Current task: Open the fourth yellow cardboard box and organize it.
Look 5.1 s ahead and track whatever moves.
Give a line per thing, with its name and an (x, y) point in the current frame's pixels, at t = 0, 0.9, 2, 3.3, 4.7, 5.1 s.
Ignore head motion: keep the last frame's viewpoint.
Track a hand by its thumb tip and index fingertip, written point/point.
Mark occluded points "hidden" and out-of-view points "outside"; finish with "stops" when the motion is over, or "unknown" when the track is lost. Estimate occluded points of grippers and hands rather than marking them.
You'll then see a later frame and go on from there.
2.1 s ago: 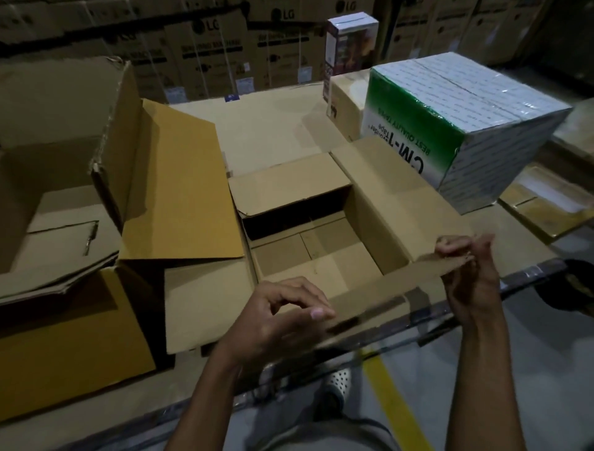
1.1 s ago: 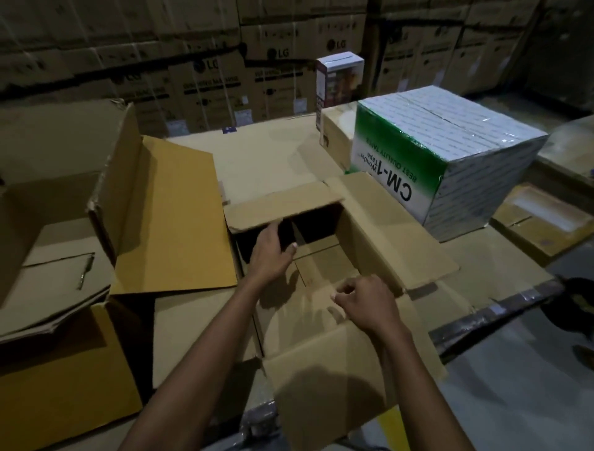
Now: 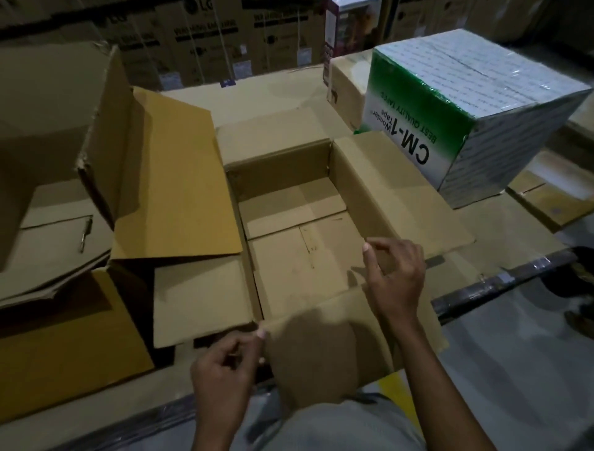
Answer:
plain yellowish-brown cardboard box: (302, 240) (322, 278) (417, 381) outside (58, 175) (66, 198)
left hand: (262, 324)/(265, 345) (288, 400)/(283, 418) outside unknown
right hand: (369, 248)/(371, 243) (444, 333)/(443, 339) outside outside (46, 193)/(62, 208) (52, 206)/(97, 208)

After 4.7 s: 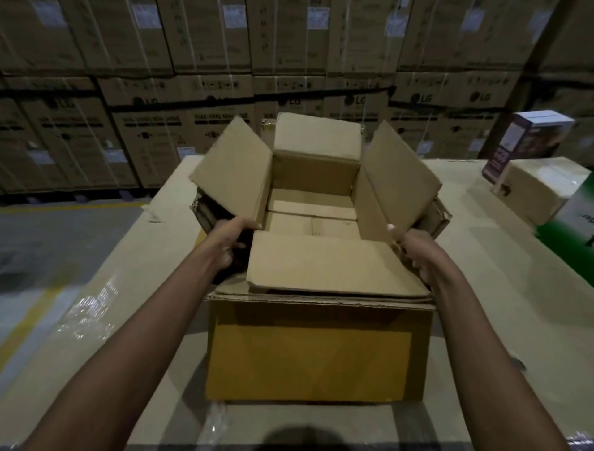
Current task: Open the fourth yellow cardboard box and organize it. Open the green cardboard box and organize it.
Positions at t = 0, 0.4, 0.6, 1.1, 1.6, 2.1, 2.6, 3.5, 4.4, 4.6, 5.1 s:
plain yellowish-brown cardboard box: (316, 209) (312, 227) (310, 229) (310, 229) (310, 229) (310, 229) hidden hidden hidden hidden hidden
green and white CM-1 tape box: (574, 228) (574, 228) (574, 228) (574, 228) (574, 228) (574, 228) (574, 228) outside outside outside outside
left hand: (263, 227)/(255, 230) (261, 227)/(242, 237) (281, 246)/(274, 253) (408, 276)/(406, 248) (587, 340)/(576, 319) outside outside outside outside outside outside
right hand: (389, 227)/(387, 239) (391, 237)/(391, 244) (419, 237)/(431, 218) (471, 297)/(470, 282) outside outside outside outside outside outside outside

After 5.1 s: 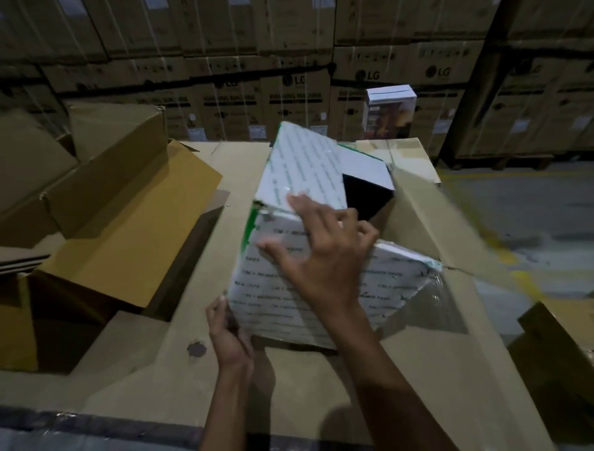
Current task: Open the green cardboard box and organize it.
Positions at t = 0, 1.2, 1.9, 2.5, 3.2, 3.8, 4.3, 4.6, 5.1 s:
green and white CM-1 tape box: (325, 246) (308, 241) (310, 242) (312, 244) (311, 259) (300, 259) (303, 251) (306, 263) (307, 263)
left hand: (225, 296)/(232, 300) (185, 168)/(181, 181) (274, 211)/(271, 216) (243, 175)/(253, 154) (246, 236)/(256, 233) (281, 249)/(291, 209) (262, 168)/(255, 132) (260, 169)/(249, 157) (195, 278)/(210, 270)
right hand: (262, 236)/(294, 198) (382, 241)/(378, 241) (384, 241)/(381, 243) (442, 234)/(406, 216) (388, 246)/(388, 232) (334, 245)/(330, 234) (354, 240)/(357, 213) (367, 256)/(353, 248) (383, 263)/(399, 237)

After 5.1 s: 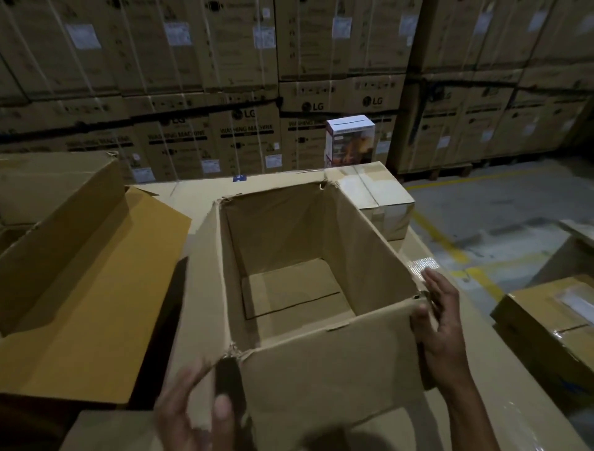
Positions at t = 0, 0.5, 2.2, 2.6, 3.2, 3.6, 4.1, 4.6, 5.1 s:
green and white CM-1 tape box: (306, 302) (311, 301) hidden hidden outside outside outside outside outside
left hand: (225, 366)/(229, 345) (234, 351)/(253, 341) unknown
right hand: (420, 300)/(424, 268) (441, 298)/(412, 305) unknown

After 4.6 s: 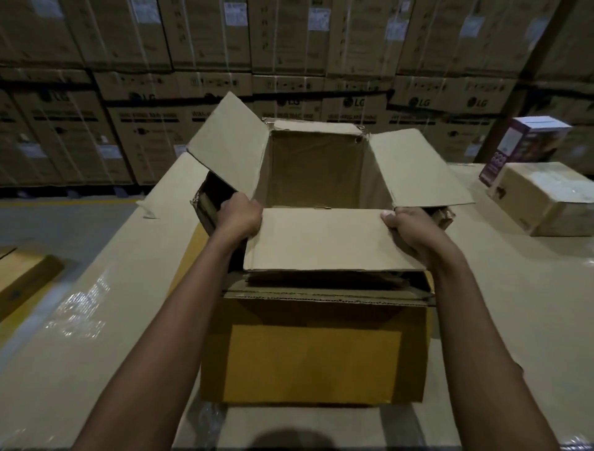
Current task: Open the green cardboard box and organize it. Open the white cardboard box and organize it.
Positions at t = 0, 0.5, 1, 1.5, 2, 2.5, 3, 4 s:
small white and tan cardboard box: (545, 197) (545, 197) (545, 197) (545, 197) (545, 197) (545, 197) (545, 197) (567, 234)
left hand: (252, 199)/(246, 208) (273, 204)/(269, 225) (404, 243)/(397, 223) outside outside outside outside outside/(580, 249)
right hand: (380, 213)/(379, 226) (382, 242)/(390, 216) (489, 278)/(489, 266) outside outside outside outside outside

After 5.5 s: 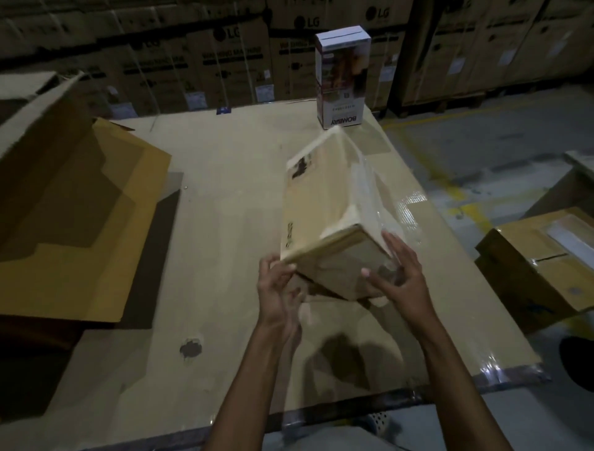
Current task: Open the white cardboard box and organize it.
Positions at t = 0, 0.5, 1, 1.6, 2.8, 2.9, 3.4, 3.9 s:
small white and tan cardboard box: (339, 216) (361, 234) (342, 224) (342, 233) (346, 248) (346, 248) (354, 239) (343, 230)
left hand: (298, 266)/(289, 260) (440, 296)/(427, 252) (347, 251)/(343, 245) (308, 269)/(299, 253) (324, 306)/(322, 292) (326, 297)/(324, 285) (338, 199)/(339, 197) (321, 188)/(315, 166)

